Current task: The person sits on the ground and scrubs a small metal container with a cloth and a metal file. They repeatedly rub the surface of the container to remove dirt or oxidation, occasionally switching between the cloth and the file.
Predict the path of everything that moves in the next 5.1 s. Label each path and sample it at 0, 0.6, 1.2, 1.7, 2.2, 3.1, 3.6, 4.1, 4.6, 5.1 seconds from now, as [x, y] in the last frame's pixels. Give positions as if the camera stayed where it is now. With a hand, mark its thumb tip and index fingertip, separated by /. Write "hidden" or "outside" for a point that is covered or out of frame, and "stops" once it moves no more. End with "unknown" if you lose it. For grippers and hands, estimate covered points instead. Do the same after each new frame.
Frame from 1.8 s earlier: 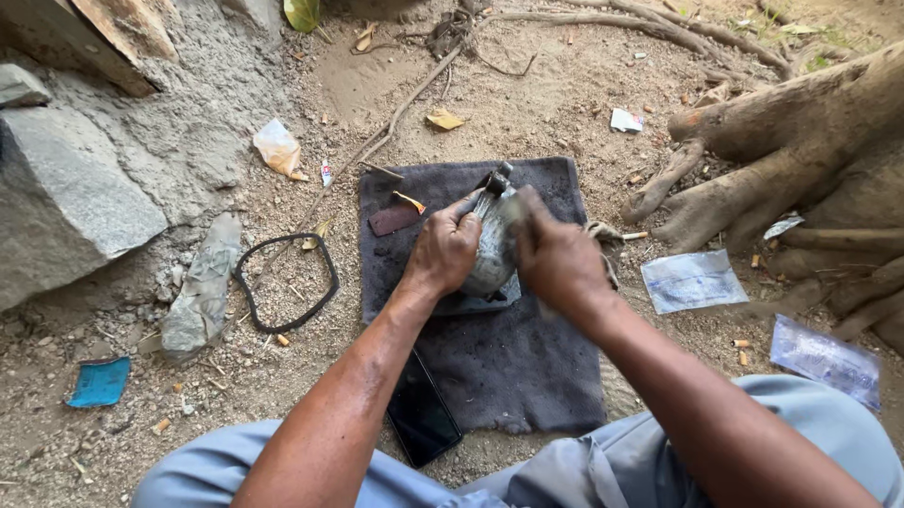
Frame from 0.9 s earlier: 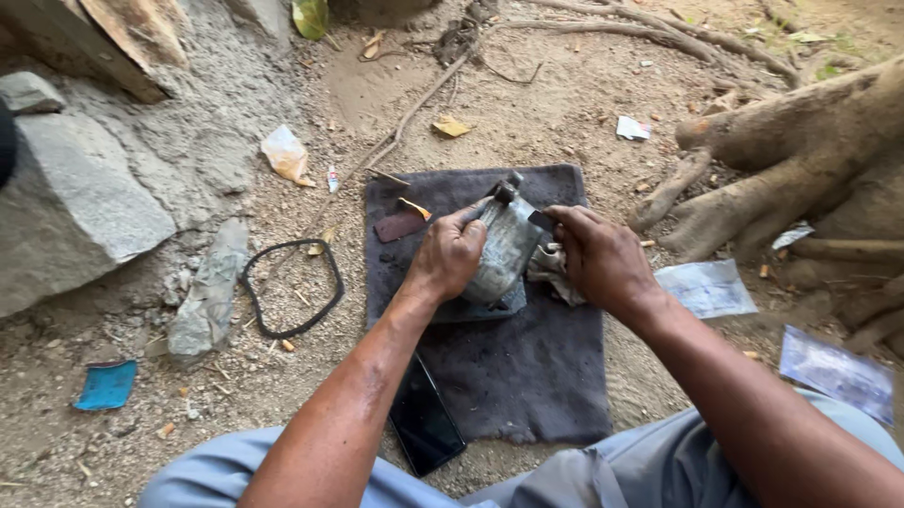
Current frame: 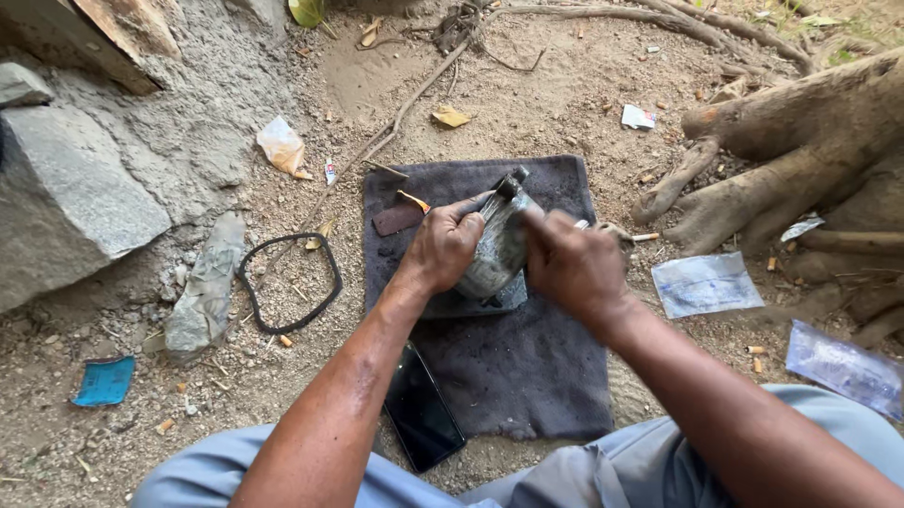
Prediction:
left hand: [475, 215]/[490, 194] [471, 221]/[487, 200] [471, 218]/[491, 209] [471, 216]/[484, 192] [459, 192]/[468, 232] [459, 194]/[467, 232] [461, 195]/[469, 230] [463, 194]/[468, 230] [460, 192]/[469, 228] [464, 189]/[473, 219]
right hand: [527, 234]/[520, 213] [529, 223]/[531, 212] [526, 222]/[531, 219] [508, 235]/[510, 236] [502, 230]/[514, 239] [498, 213]/[513, 227] [502, 229]/[520, 232] [505, 213]/[521, 243] [507, 230]/[505, 236] [501, 222]/[514, 237]

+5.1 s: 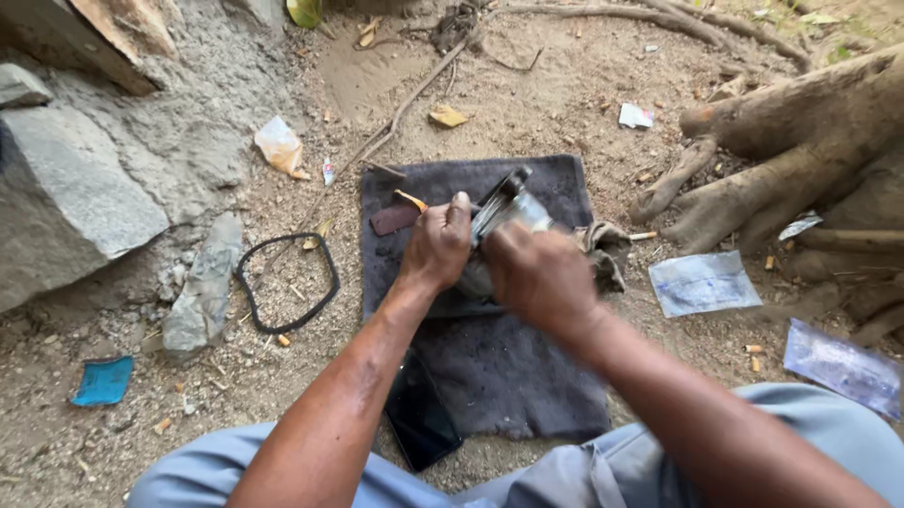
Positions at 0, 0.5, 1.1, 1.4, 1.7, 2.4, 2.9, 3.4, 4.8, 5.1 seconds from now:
small grey metal container: [497, 226] [502, 220] [493, 242] [503, 222] [497, 235] [497, 251] [497, 251] [493, 232] [490, 244] [492, 245]
brown and teal abrasive cloth: [394, 219] [394, 219] [394, 219] [394, 219] [394, 219] [398, 225] [542, 200] hidden [517, 227] [520, 226]
left hand: [462, 192]/[471, 222] [461, 190]/[475, 231] [462, 198]/[475, 225] [462, 194]/[470, 223] [463, 201]/[477, 209] [381, 250]/[376, 228] [492, 210]/[494, 180] [471, 237]/[475, 239] [474, 236]/[470, 254] [472, 237]/[474, 250]
right hand: [498, 224]/[511, 240] [514, 234]/[521, 238] [504, 239]/[520, 234] [505, 234]/[510, 237] [496, 253]/[506, 249] [541, 245]/[567, 229] [542, 216]/[528, 194] [525, 263]/[484, 248] [502, 270]/[525, 201] [496, 287]/[522, 219]

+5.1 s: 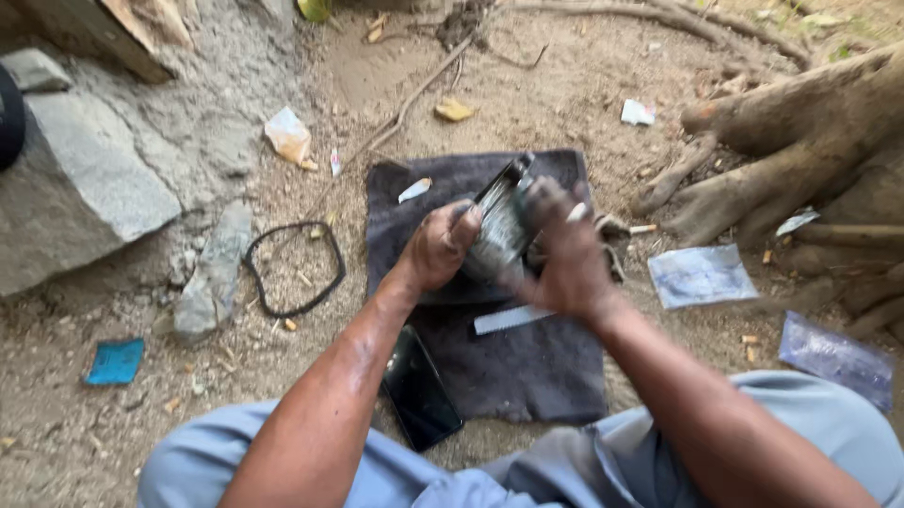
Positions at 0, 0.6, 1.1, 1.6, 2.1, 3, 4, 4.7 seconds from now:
brown and teal abrasive cloth: [524, 206] [485, 253] [516, 212] [521, 208] [534, 202] [524, 234] [523, 207] [526, 195]
right hand: [499, 267]/[526, 201] [498, 307]/[505, 220] [508, 235]/[513, 206] [529, 221]/[525, 200] [557, 220]/[534, 201] [551, 240]/[527, 225] [544, 219]/[530, 204] [550, 215]/[530, 193]

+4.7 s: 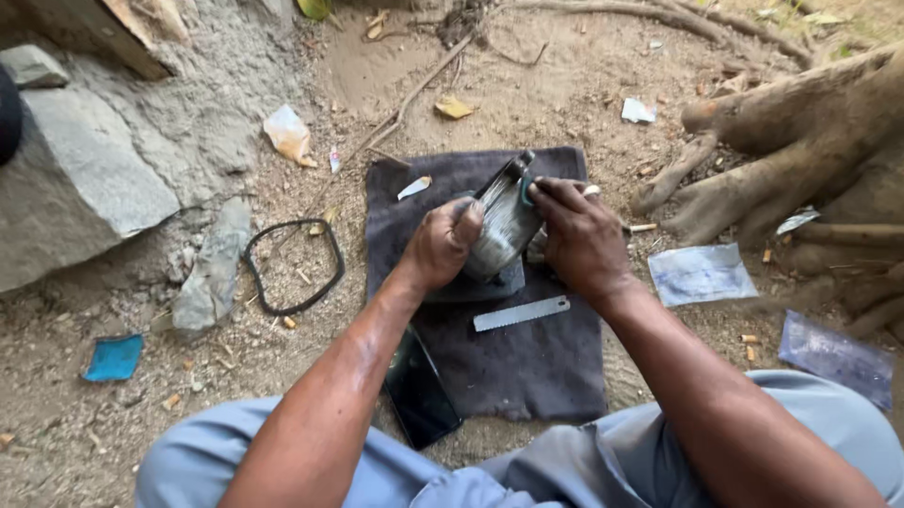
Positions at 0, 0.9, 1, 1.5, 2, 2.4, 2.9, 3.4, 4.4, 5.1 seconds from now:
brown and teal abrasive cloth: [528, 192] [488, 262] [538, 202] [526, 230] [534, 237] [542, 218] [536, 219] [543, 212] [523, 224] [535, 208]
right hand: [552, 213]/[533, 191] [535, 264]/[496, 258] [549, 236]/[551, 203] [519, 254]/[509, 232] [517, 244]/[520, 238] [548, 215]/[540, 217] [529, 224]/[527, 219] [542, 212]/[539, 204] [516, 226]/[516, 221] [511, 221]/[501, 224]

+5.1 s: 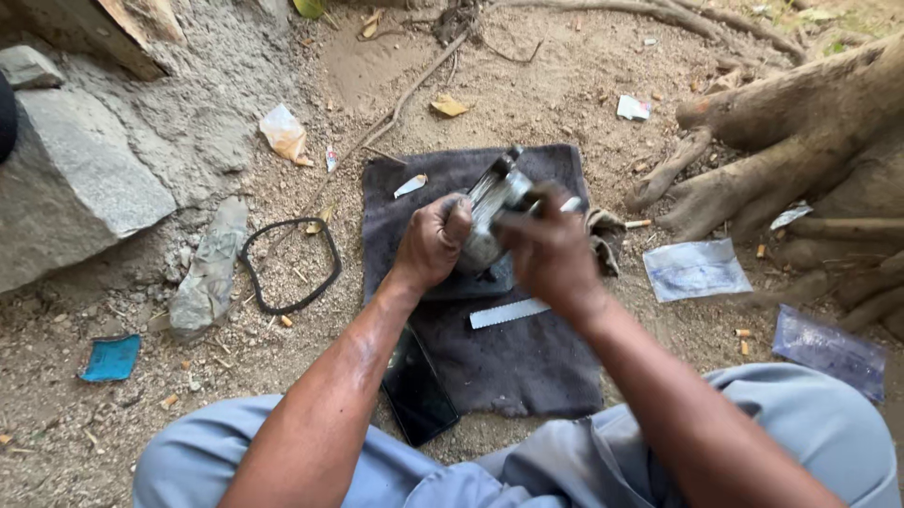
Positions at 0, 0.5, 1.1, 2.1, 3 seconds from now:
brown and teal abrasive cloth: [528, 209] [535, 186] hidden [519, 216] [523, 157]
right hand: [505, 221]/[494, 225] [523, 202]/[520, 194] [495, 227]/[489, 219] [517, 213]/[512, 224] [521, 173]/[516, 171]

